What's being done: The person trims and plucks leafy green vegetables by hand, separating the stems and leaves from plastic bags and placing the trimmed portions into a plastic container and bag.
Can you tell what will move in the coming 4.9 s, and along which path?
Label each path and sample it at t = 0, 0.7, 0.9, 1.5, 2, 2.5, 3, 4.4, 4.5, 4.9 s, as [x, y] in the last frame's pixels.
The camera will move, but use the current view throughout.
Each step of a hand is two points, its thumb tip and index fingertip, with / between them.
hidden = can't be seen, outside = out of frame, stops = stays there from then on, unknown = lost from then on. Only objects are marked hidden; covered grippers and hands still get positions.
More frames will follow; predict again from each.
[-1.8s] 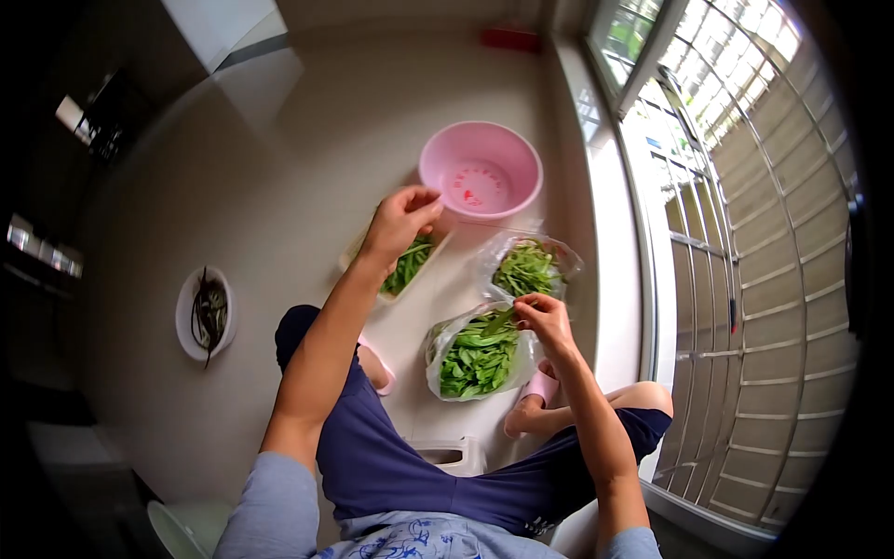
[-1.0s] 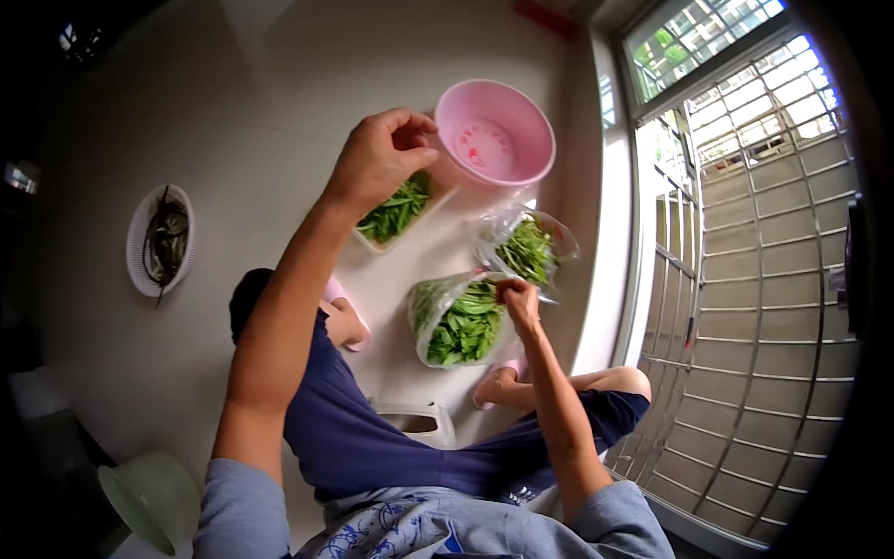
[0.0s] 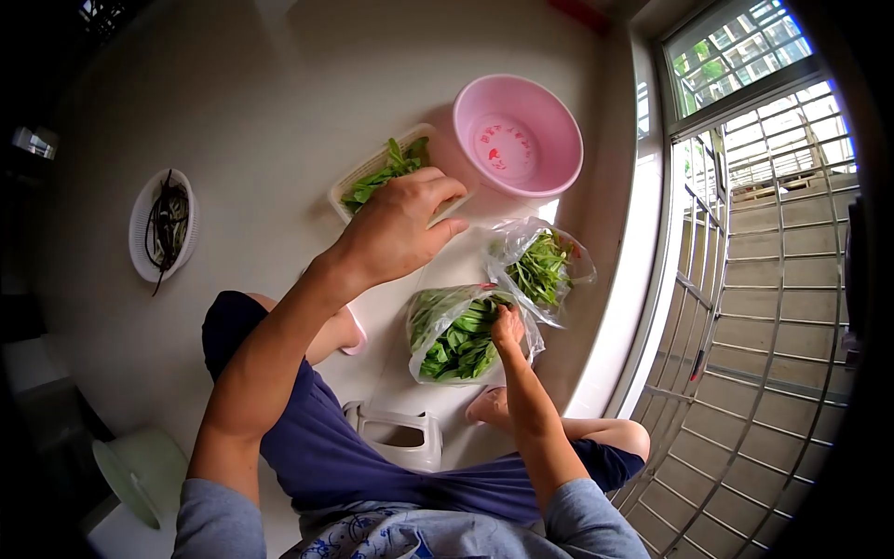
leafy green vegetable stalk: hidden [504, 362] [502, 378] [505, 381] [510, 362] [517, 364] [525, 374] [528, 358] stops
left hand: [457, 224]/[458, 195] [489, 301]/[496, 275] [512, 380]/[519, 357] [533, 366]/[534, 360] [529, 317]/[528, 323] [525, 312]/[525, 319] [536, 336]/[533, 337] [536, 326]/[526, 333] [536, 329]/[528, 335] [537, 341]/[528, 343]
right hand: [501, 314]/[499, 307] [519, 356]/[519, 363] [538, 368]/[537, 373] [547, 374]/[531, 370] [579, 364]/[572, 357] [545, 376]/[539, 377] [544, 372]/[542, 375] [547, 373]/[551, 364] [541, 371]/[544, 361] [531, 375]/[530, 370]

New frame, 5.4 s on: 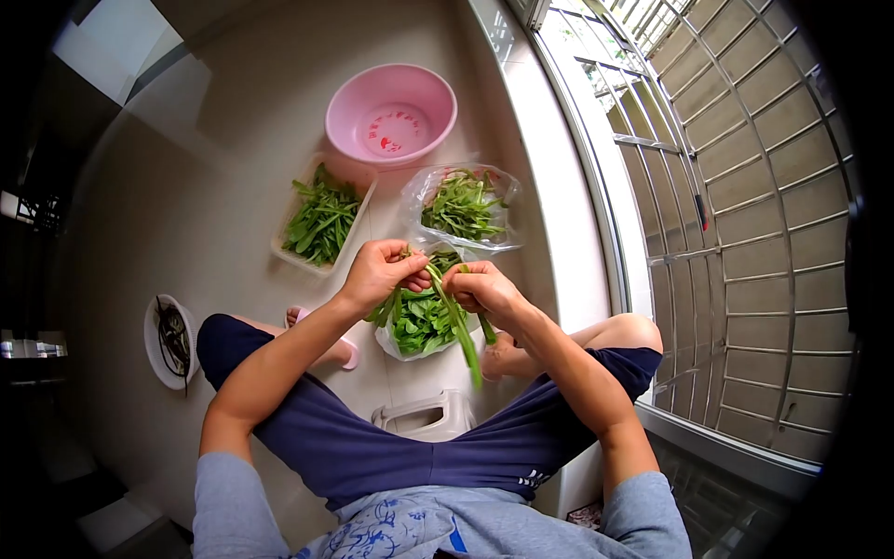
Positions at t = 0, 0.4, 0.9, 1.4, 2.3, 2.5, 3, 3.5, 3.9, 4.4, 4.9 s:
leafy green vegetable stalk: [433, 281] [437, 267] [427, 267] [400, 270] [400, 268] [389, 262] [394, 254] [387, 254] [349, 246] [295, 248] [247, 247]
bunch of plucked green leaves: hidden hidden hidden [508, 282] [456, 297] [464, 296] [457, 287] [451, 276] [422, 285] [350, 293] [281, 291]
left hand: [423, 256]/[426, 264] [421, 245]/[425, 250] [415, 240]/[419, 245] [394, 231]/[407, 236] [395, 231]/[403, 236] [398, 232]/[402, 237] [394, 227]/[396, 230] [390, 226]/[391, 230] [344, 215]/[353, 227] [283, 218]/[291, 228] [233, 224]/[242, 230]
right hand: [450, 284]/[446, 289] [473, 259]/[470, 263] [449, 277]/[445, 284] [502, 233]/[494, 239] [411, 271]/[413, 269] [424, 259]/[427, 262] [434, 243]/[434, 250] [432, 240]/[431, 246] [405, 253]/[402, 262] [312, 262]/[312, 272] [263, 243]/[259, 251]

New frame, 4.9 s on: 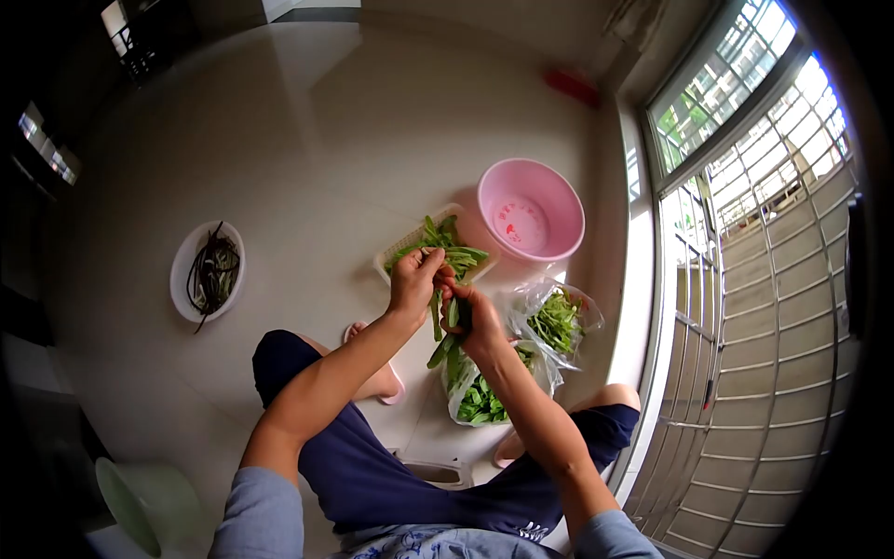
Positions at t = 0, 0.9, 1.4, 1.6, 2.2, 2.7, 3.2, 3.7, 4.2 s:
leafy green vegetable stalk: [440, 277] [456, 262] [580, 314] hidden hidden hidden hidden hidden hidden
single green leaf: hidden hidden hidden hidden hidden hidden hidden [525, 402] [536, 375]
left hand: [441, 249]/[443, 259] [447, 234]/[455, 240] [584, 294]/[587, 296] [582, 302]/[580, 302] [558, 288]/[558, 283] [504, 276]/[505, 274] [533, 295]/[533, 289] [517, 364]/[521, 356] [515, 376]/[517, 371]
right hand: [457, 283]/[451, 288] [537, 323]/[527, 326] [556, 402]/[548, 400] [552, 405]/[545, 402] [547, 349]/[543, 343] [517, 364]/[513, 357] [526, 385]/[523, 381] [560, 403]/[552, 394] [562, 400]/[553, 392]

